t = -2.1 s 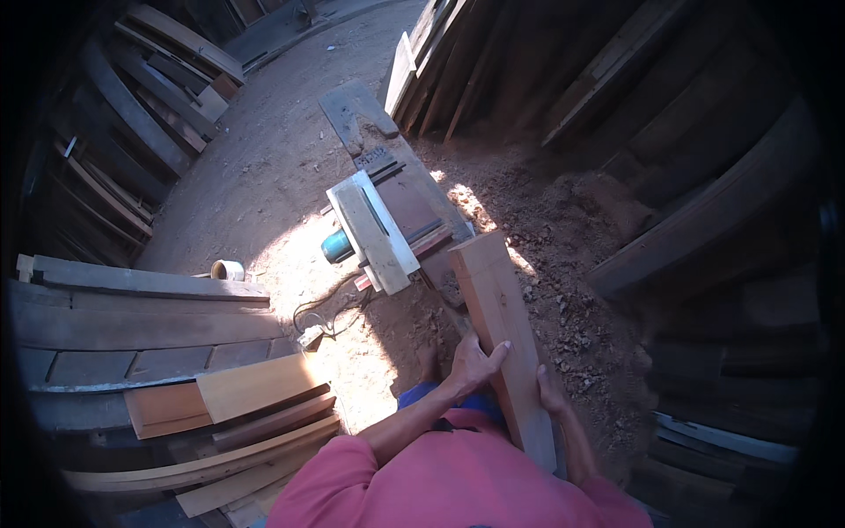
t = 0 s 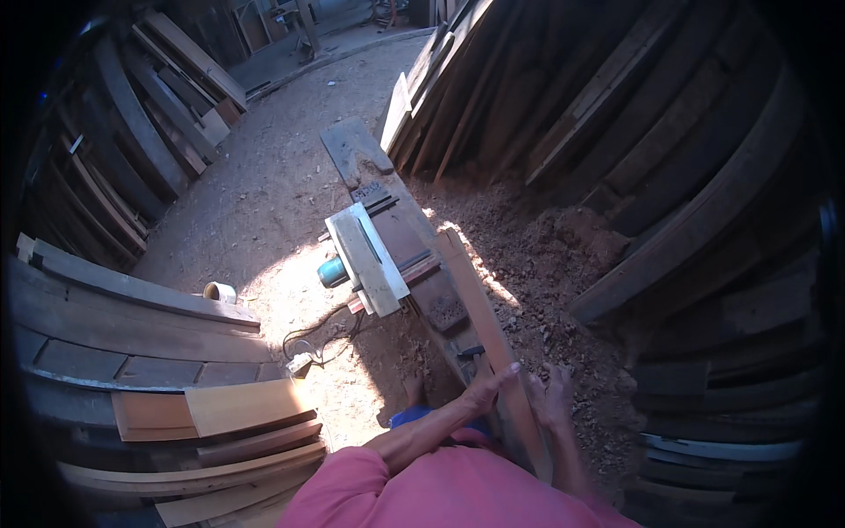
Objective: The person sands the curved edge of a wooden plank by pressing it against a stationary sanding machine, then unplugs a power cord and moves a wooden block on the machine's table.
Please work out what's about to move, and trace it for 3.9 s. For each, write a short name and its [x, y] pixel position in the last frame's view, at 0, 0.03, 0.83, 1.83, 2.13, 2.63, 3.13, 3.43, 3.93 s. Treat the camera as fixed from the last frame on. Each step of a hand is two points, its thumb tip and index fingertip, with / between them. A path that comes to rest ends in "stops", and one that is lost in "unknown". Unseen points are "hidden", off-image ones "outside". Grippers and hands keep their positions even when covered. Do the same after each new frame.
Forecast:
light brown wooden plank: [498, 346] [497, 346] [590, 325] [392, 159] [380, 165] [377, 199] [368, 198] stops
left hand: [518, 367]/[513, 356] [517, 363]/[512, 353] [546, 417]/[579, 387] [400, 166]/[316, 99] [390, 159]/[311, 101] [372, 126]/[309, 64] [354, 122]/[294, 62] [361, 125]/[299, 62] [361, 130]/[294, 70]
right hand: [527, 378]/[531, 375] [528, 387]/[529, 382] [637, 355]/[628, 318] [390, 276]/[394, 254] [385, 272]/[389, 252] [371, 254]/[374, 242] [368, 243]/[371, 234] stops

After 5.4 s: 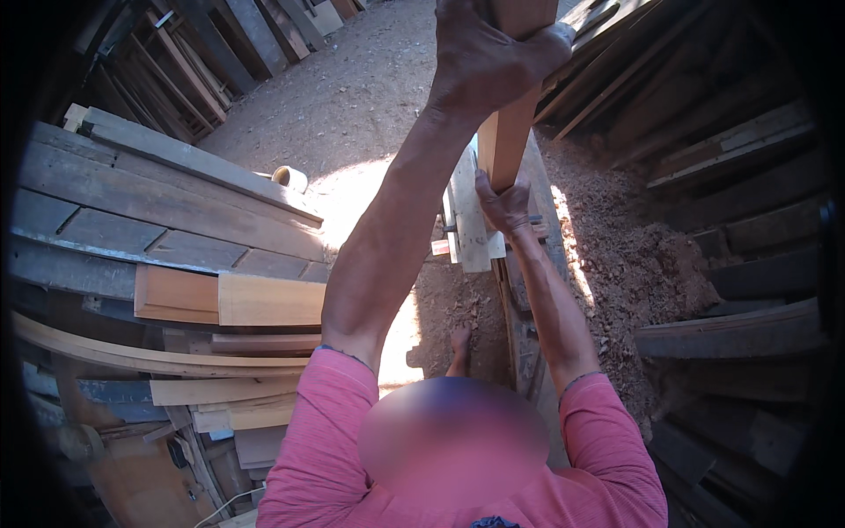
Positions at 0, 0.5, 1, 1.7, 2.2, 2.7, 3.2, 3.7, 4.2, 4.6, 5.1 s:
light brown wooden plank: [508, 128] [506, 123] [504, 122] [500, 117] [499, 115] [500, 111] [498, 107] [497, 103] [493, 96] [492, 93] [491, 89]
left hand: [553, 28]/outside [548, 27]/outside [545, 25]/outside [538, 19]/outside [538, 14]/outside [539, 19]/outside [536, 12]/outside [532, 1]/outside outside [525, 1]/outside outside
right hand: [479, 171]/[490, 153] [478, 168]/[489, 151] [477, 166]/[487, 152] [476, 163]/[486, 148] [476, 159]/[485, 146] [476, 157]/[485, 149] [474, 153]/[483, 146] [473, 149]/[482, 140] [472, 144]/[480, 134] [471, 140]/[479, 126] [469, 135]/[479, 121]

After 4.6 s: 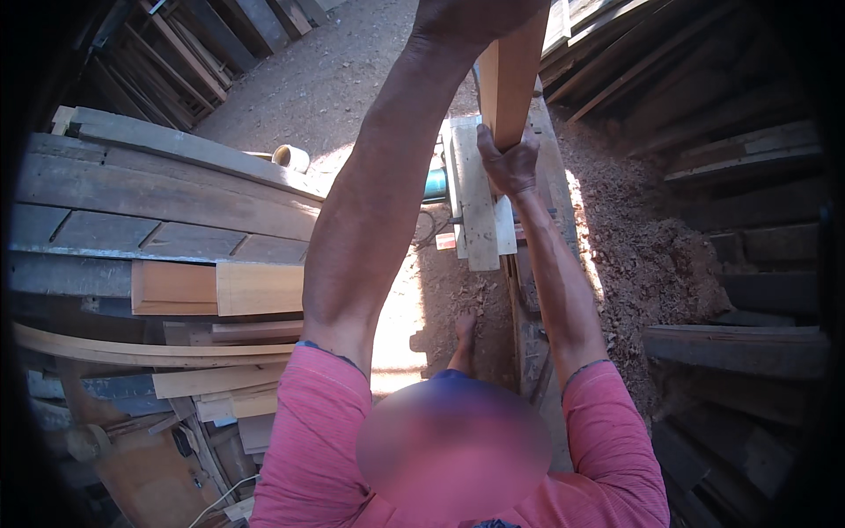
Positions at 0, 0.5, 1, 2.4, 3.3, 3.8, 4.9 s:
light brown wooden plank: [511, 77] [509, 72] [507, 66] [504, 54] [508, 48] [485, 21] [634, 335]
right hand: [483, 127]/[493, 111] [481, 121]/[492, 105] [480, 117]/[492, 105] [478, 103]/[490, 101] [475, 89]/[487, 90] [468, 73]/[481, 69] [774, 337]/[767, 294]

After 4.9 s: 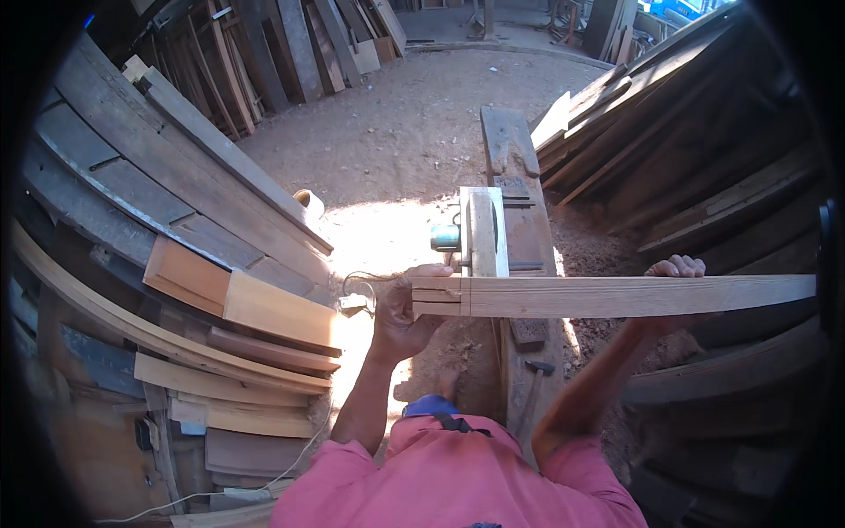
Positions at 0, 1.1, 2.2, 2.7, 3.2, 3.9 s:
light brown wooden plank: [601, 296] [614, 322] [578, 183] [570, 174] [549, 194] [541, 185]
left hand: [452, 321]/[435, 270] [482, 353]/[484, 337] [611, 205]/[563, 87] [601, 193]/[561, 81] [604, 128]/[584, 35] [592, 117]/[576, 27]
right hand: [715, 302]/[700, 274] [705, 297]/[666, 255] [520, 275]/[537, 248] [502, 261]/[512, 245] [504, 240]/[512, 231] [504, 229]/[510, 230]

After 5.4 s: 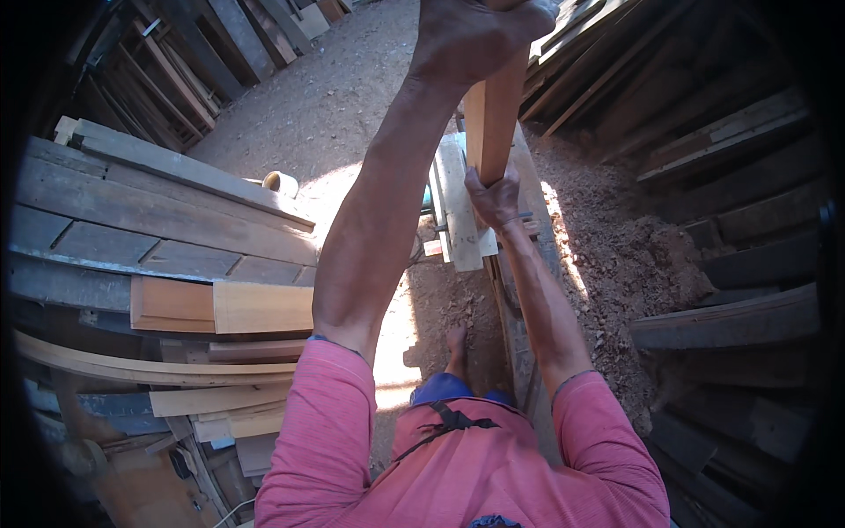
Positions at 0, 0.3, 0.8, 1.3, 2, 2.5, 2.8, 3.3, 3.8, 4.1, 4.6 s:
light brown wooden plank: [495, 110] [495, 108] [494, 105] [495, 104] [493, 101] [492, 100] [490, 97] [490, 95] [486, 90] [485, 89] [482, 85]
left hand: [538, 9]/outside [534, 7]/outside [533, 8]/outside [531, 4]/outside [534, 3]/outside [540, 3]/outside outside outside outside outside outside
right hand: [472, 168]/[478, 160] [470, 167]/[478, 159] [470, 165]/[479, 149] [471, 162]/[478, 155] [469, 161]/[476, 154] [469, 158]/[476, 152] [467, 156]/[474, 150] [467, 153]/[475, 147] [465, 149]/[474, 141] [464, 145]/[472, 140] [465, 138]/[473, 134]

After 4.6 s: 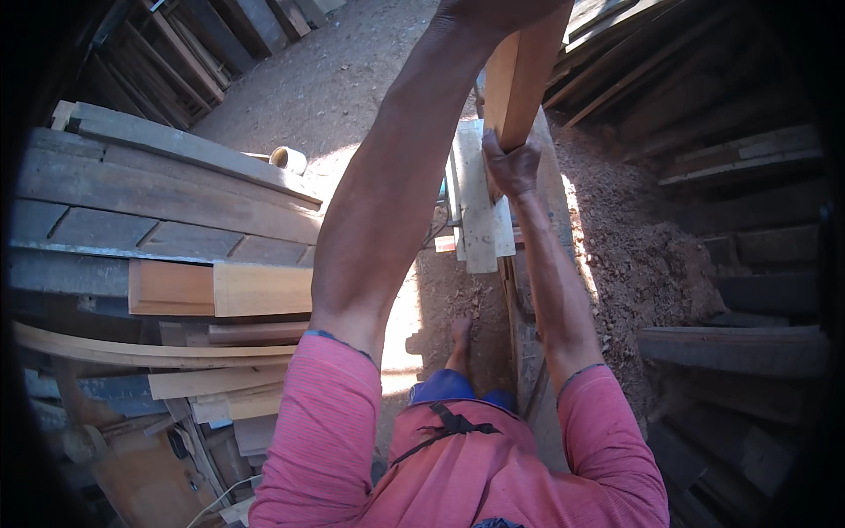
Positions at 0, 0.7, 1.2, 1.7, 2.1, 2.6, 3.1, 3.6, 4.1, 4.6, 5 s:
light brown wooden plank: [520, 74] [516, 69] [517, 62] [509, 55] [516, 52] [515, 43] [510, 49] [496, 30] [658, 159] [593, 350] [586, 380]
right hand: [491, 129]/[500, 124] [491, 118]/[502, 111] [488, 113]/[505, 102] [485, 102]/[496, 100] [484, 102]/[501, 91] [489, 96]/[497, 92] [486, 102]/[494, 95] [475, 69]/[484, 58] [735, 205]/[717, 162] [732, 285]/[731, 281] [718, 295]/[720, 306]

